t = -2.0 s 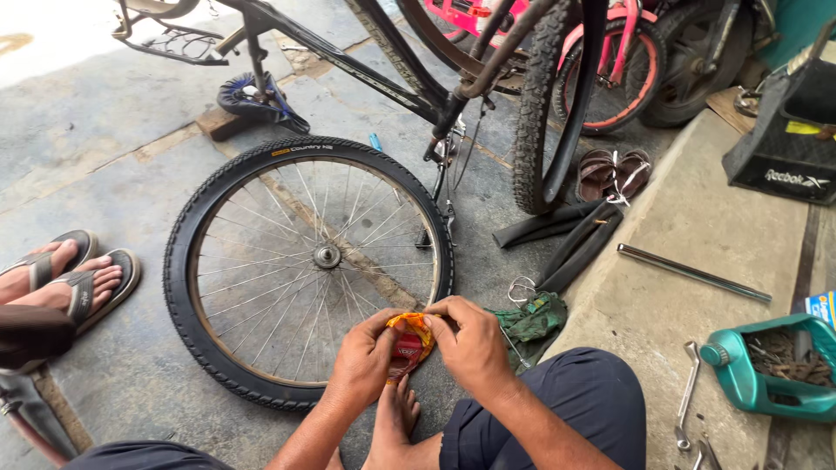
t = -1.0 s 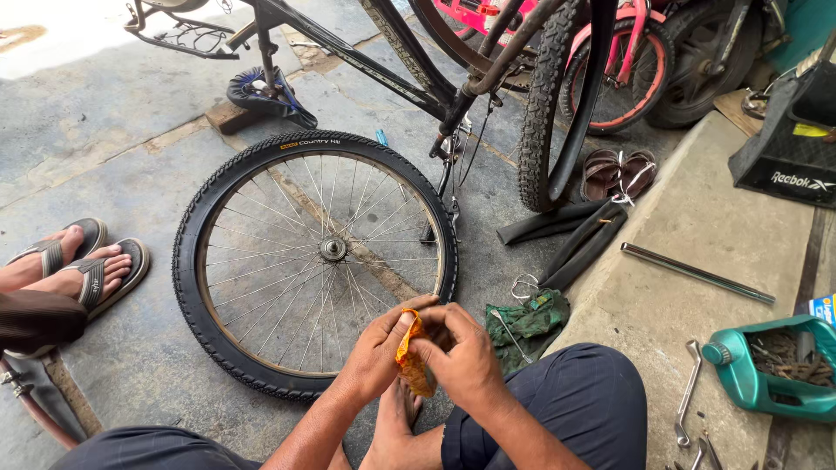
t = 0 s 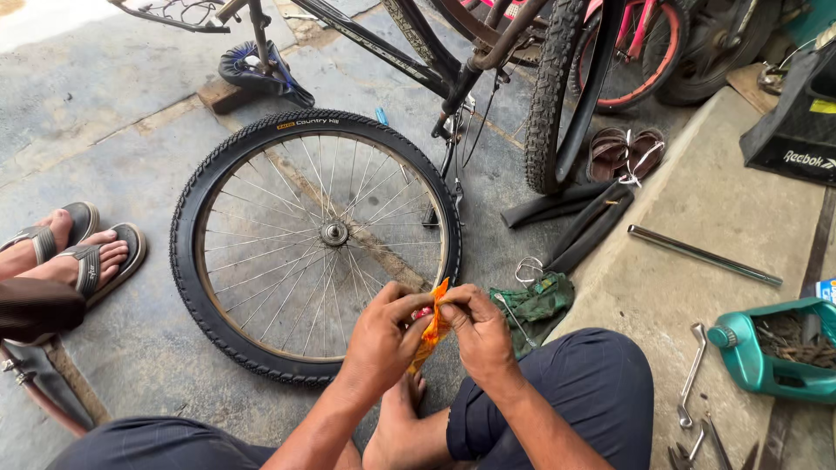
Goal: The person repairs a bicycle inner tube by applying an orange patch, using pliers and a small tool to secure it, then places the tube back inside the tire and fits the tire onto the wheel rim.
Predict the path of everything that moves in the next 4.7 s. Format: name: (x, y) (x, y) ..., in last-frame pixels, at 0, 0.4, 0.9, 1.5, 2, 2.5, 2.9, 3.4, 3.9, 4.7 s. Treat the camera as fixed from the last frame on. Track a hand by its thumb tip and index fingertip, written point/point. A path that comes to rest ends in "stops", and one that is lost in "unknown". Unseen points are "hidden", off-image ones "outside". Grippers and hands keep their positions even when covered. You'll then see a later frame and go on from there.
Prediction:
orange plastic wrapper: (432, 326) (440, 338) (433, 332) (439, 313) (440, 330) (450, 312) (452, 325) (513, 291) (568, 227) (568, 227)
dark grey inner tube: hidden hidden hidden hidden hidden (448, 337) (436, 338) (434, 283) (397, 269) (354, 300)
black rubber band: hidden hidden hidden hidden hidden hidden hidden hidden (472, 281) (387, 366)
left hand: (429, 319)/(431, 299) (435, 328)/(427, 324) (433, 318)/(426, 309) (421, 325)/(430, 304) (431, 332)/(431, 326) (436, 352)/(432, 335) (447, 352)/(431, 324) (392, 294)/(383, 276) (317, 246)/(326, 245) (345, 269)/(344, 261)
right hand: (444, 309)/(443, 306) (444, 311)/(443, 310) (438, 299)/(436, 307) (470, 279)/(464, 285) (457, 290)/(449, 296) (473, 282)/(466, 282) (477, 287)/(467, 291) (565, 264)/(562, 274) (494, 278)/(484, 254) (403, 416)/(398, 390)

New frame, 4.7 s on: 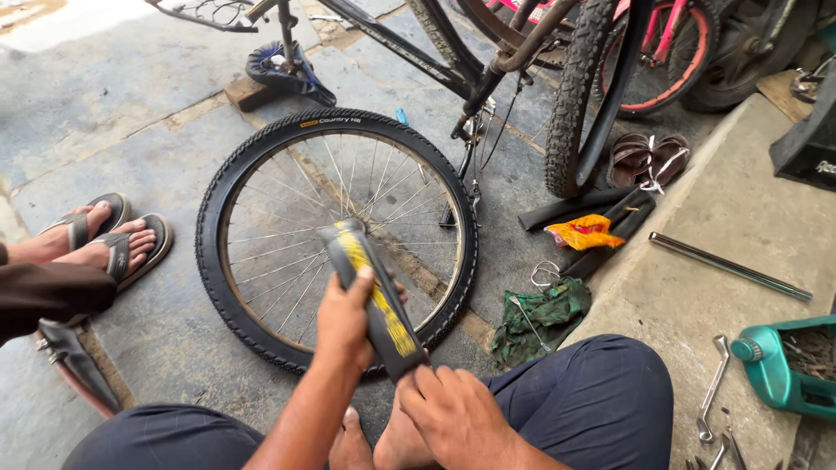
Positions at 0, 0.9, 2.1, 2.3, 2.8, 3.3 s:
dark grey inner tube: (376, 300) (449, 371) (496, 290) (500, 292) (442, 339) (557, 317)
left hand: (368, 269)/(368, 262) (443, 388)/(448, 341) (468, 354)/(451, 298) (473, 365)/(462, 314) (410, 294)/(411, 282) (507, 345)/(505, 342)
right hand: (422, 417)/(417, 390) (539, 274)/(543, 270) (517, 269)/(488, 268) (522, 271)/(492, 275) (561, 297)/(600, 269) (653, 309)/(659, 269)

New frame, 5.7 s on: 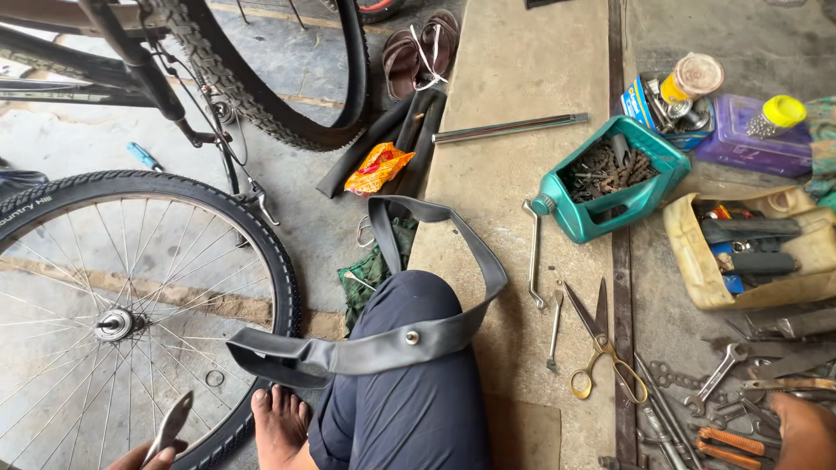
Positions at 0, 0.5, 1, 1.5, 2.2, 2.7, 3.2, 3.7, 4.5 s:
metal pliers: (170, 428) (202, 387) (353, 339) (370, 325) stops
small metal spanner: hidden (696, 307) (420, 337) hidden hidden hidden (404, 341) (413, 347) hidden
left hand: (181, 435)/(177, 434) (210, 420)/(206, 405) (369, 366)/(379, 343) (385, 352)/(399, 329) (386, 352)/(400, 327) (380, 351)/(391, 328) stops
right hand: (802, 398)/(800, 390) (718, 331)/(711, 315) (425, 346)/(422, 322) (395, 349)/(395, 316) (399, 354)/(389, 313) (389, 345)/(383, 313) (394, 335)/(396, 322) (396, 345)/(403, 327) (402, 341)/(392, 327)

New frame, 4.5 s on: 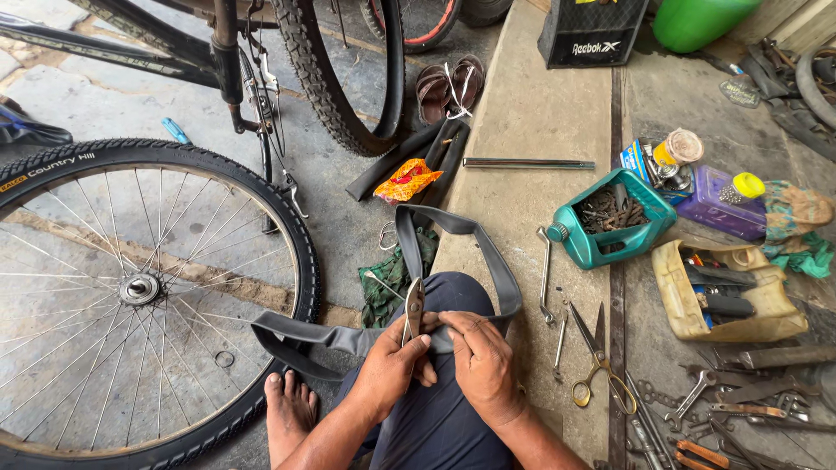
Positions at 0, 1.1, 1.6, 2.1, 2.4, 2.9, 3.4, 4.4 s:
dark grey inner tube: (440, 339) (456, 344) (458, 345) (458, 345) (461, 340) (463, 337) (444, 340) (444, 340)
metal pliers: (414, 312) (428, 294) (425, 294) (427, 294) (425, 296) (427, 298) (345, 324) (324, 352)
small metal spanner: hidden hidden hidden hidden hidden (496, 242) (520, 273) (562, 328)
left hand: (427, 336)/(436, 318) (452, 326)/(438, 313) (448, 327)/(433, 314) (453, 330)/(433, 316) (452, 333)/(433, 316) (449, 335)/(433, 320) (351, 343)/(363, 345) (339, 377)/(314, 399)
right hand: (453, 329)/(447, 314) (452, 326)/(447, 311) (455, 332)/(445, 316) (450, 327)/(446, 319) (467, 307)/(459, 296) (508, 241)/(505, 246) (517, 269)/(534, 265) (559, 337)/(545, 335)

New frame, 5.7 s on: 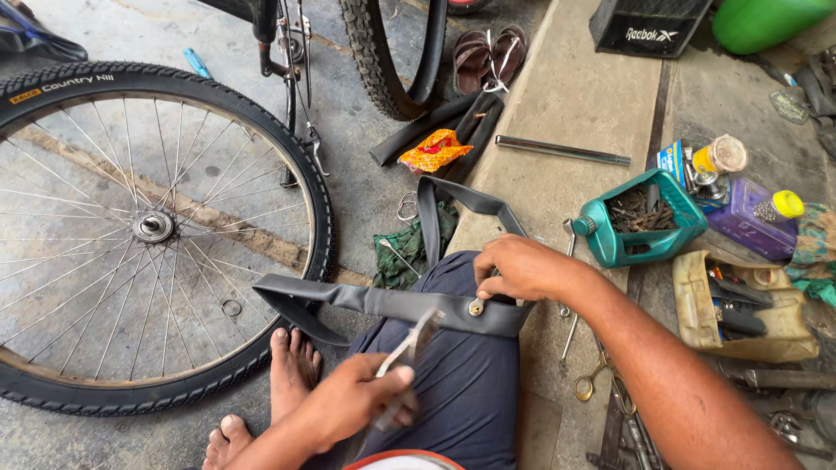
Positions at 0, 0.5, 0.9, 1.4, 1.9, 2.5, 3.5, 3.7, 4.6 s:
dark grey inner tube: (464, 312) (456, 308) (452, 302) stops
metal pliers: (411, 350) (471, 337) (464, 334) (463, 338) (461, 344) (461, 346) (460, 340) (461, 343) (461, 348)
small metal spanner: (487, 278) (489, 275) (487, 287) (499, 293) (502, 299) (498, 326) (481, 299) (484, 303) (491, 318)
left hand: (410, 373)/(408, 395) (464, 359)/(476, 385) (460, 354)/(464, 378) (450, 347)/(467, 390) (443, 346)/(461, 392) stops
right hand: (482, 297)/(485, 286) (481, 294)/(485, 283) (483, 293)/(489, 284) (488, 300)/(484, 292) (517, 306)/(478, 306) (519, 346)/(484, 316) (484, 294)/(477, 288) (493, 304)/(479, 299) (512, 318)/(482, 308)

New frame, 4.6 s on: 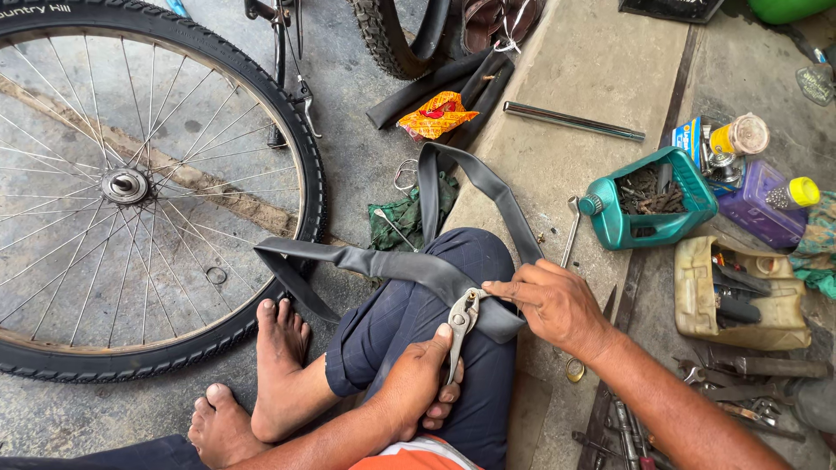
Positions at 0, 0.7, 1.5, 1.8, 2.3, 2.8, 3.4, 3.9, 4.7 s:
dark grey inner tube: (451, 281) (449, 281) (480, 278) (500, 274) (387, 232) (274, 334) (324, 176) (176, 201) (155, 183)
metal pliers: (461, 324) (458, 324) (583, 342) (557, 338) hidden hidden hidden hidden hidden
small metal spanner: (494, 295) (485, 297) (606, 307) hidden hidden hidden hidden hidden hidden
left hand: (445, 324)/(457, 372) (444, 323)/(456, 373) (493, 353)/(490, 324) (472, 286)/(513, 245) (365, 210)/(387, 225) (211, 332)/(207, 330) unknown
right hand: (516, 295)/(486, 284) (515, 320)/(484, 293) (584, 320)/(579, 322) (553, 345)/(569, 333) (463, 244)/(452, 241) (282, 369)/(248, 306) (470, 72)/outside (497, 113)/(476, 57) (444, 106)/(447, 75)

